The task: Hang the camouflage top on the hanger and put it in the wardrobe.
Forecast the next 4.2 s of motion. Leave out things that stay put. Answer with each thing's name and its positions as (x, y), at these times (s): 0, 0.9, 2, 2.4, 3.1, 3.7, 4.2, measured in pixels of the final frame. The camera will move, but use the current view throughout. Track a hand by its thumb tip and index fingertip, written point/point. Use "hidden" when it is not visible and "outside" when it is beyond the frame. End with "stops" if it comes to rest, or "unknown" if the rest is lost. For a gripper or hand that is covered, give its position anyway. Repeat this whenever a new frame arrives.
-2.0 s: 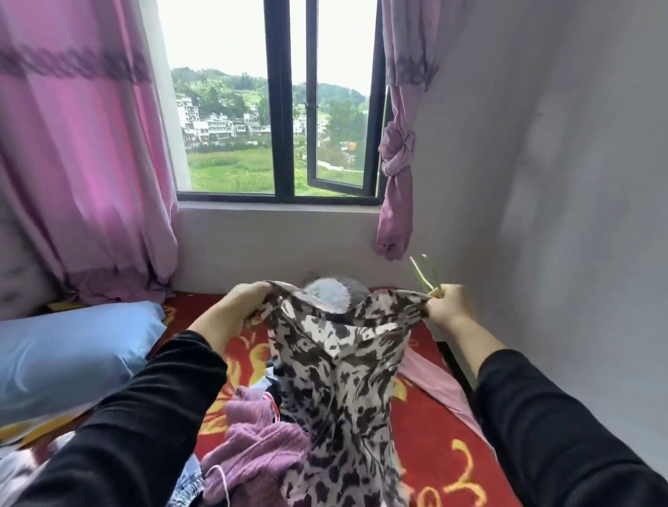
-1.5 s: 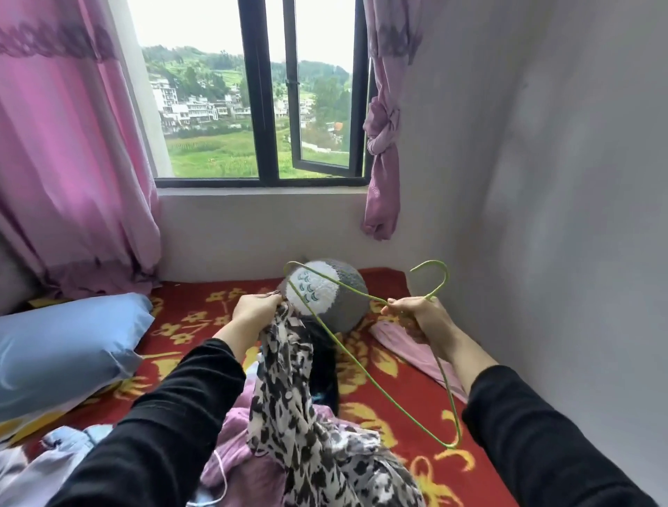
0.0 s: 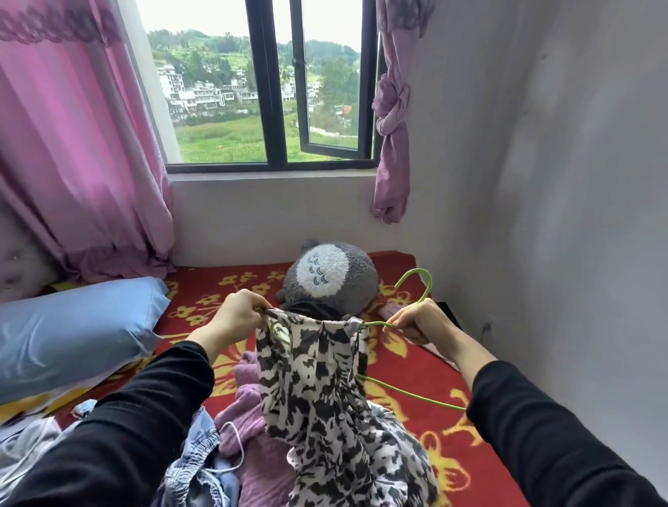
camouflage top: (329, 418) (335, 421) (334, 393) (324, 389) (329, 400) (323, 390) (324, 380)
green hanger: (381, 350) (347, 352) (315, 325) (305, 299) (302, 315) (292, 283) (298, 263)
left hand: (261, 316)/(275, 315) (288, 310)/(310, 314) (252, 297)/(266, 300) (224, 301)/(246, 285) (254, 305)/(284, 288) (251, 296)/(261, 284) (267, 276)/(277, 267)
right hand: (397, 326)/(386, 330) (372, 334)/(348, 332) (410, 335)/(416, 342) (420, 320)/(407, 316) (381, 313)/(381, 318) (392, 312)/(390, 314) (393, 290)/(389, 272)

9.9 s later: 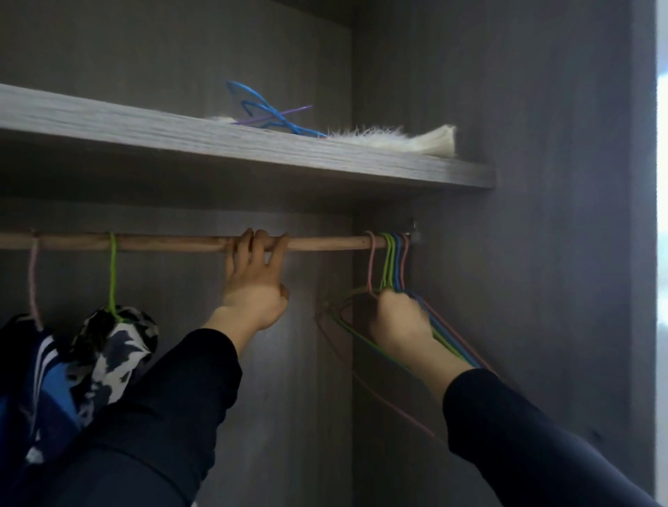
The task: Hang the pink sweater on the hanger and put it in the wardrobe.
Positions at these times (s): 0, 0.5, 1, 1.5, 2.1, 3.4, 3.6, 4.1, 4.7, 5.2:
pink hanger: (378, 340) (365, 331) (373, 462) outside hidden hidden hidden hidden hidden hidden
left hand: (280, 284)/(282, 230) (283, 285)/(282, 227) (310, 372)/(295, 332) outside unknown
right hand: (381, 314)/(384, 310) (352, 288)/(355, 293) (388, 421)/(383, 424) outside unknown

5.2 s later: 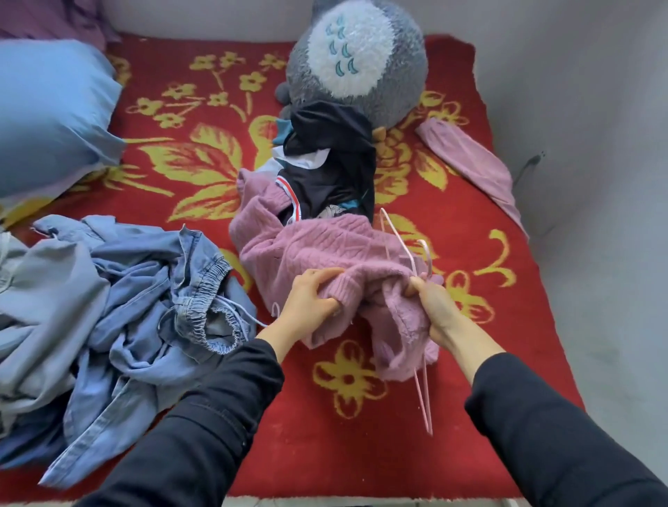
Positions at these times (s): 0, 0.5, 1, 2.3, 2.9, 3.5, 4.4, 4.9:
pink hanger: (409, 308) (439, 263) (497, 216) outside outside (336, 41) (380, 34) (397, 65)
pink knit sweater: (339, 277) (370, 271) (388, 218) (358, 202) (323, 228) (315, 224) (334, 223) (338, 219)
left hand: (336, 305)/(345, 275) (359, 198)/(362, 214) (423, 1)/outside outside (290, 42)/(282, 71) (221, 17)/(232, 55) outside outside
right hand: (403, 289)/(404, 295) (404, 250)/(417, 248) (425, 215)/(443, 194) outside outside (417, 86)/(409, 107) (461, 47)/(448, 89) (503, 78)/(487, 120)

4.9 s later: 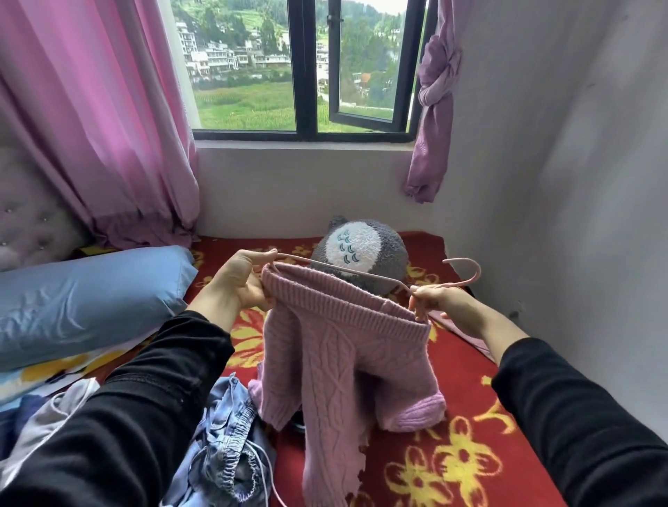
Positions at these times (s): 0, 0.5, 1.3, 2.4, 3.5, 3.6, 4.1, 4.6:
pink hanger: (365, 287) (391, 293) (389, 251) (342, 199) hidden hidden hidden hidden
pink knit sweater: (344, 361) (353, 366) (360, 357) (330, 338) outside outside hidden hidden
left hand: (281, 258)/(276, 260) (273, 278)/(276, 264) (316, 289)/(316, 262) (272, 220)/(255, 225) unknown
right hand: (414, 290)/(410, 308) (409, 287)/(416, 305) (386, 233)/(389, 253) (337, 188)/(331, 193) outside outside unknown

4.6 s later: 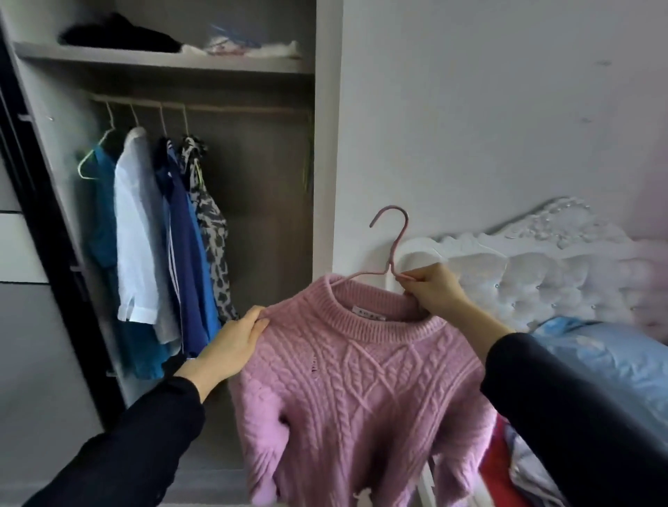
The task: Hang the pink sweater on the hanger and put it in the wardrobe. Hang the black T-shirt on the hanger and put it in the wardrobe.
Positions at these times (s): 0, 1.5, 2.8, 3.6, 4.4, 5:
pink hanger: (384, 277) (228, 125) (203, 129) (203, 129) (203, 129) hidden
pink knit sweater: (360, 392) (251, 202) (241, 206) stops
green hanger: hidden (317, 151) (317, 151) (307, 159) (287, 194) (396, 313)
left hand: (265, 318)/(270, 319) (207, 124)/(206, 109) (247, 119)/(246, 99) (255, 130)/(251, 103) (267, 149)/(266, 129) (368, 250)/(375, 225)
right hand: (400, 278)/(404, 297) (247, 130)/(249, 130) (274, 144)/(279, 140) (295, 135)/(295, 134) (276, 169)/(278, 177) (394, 284)/(389, 292)

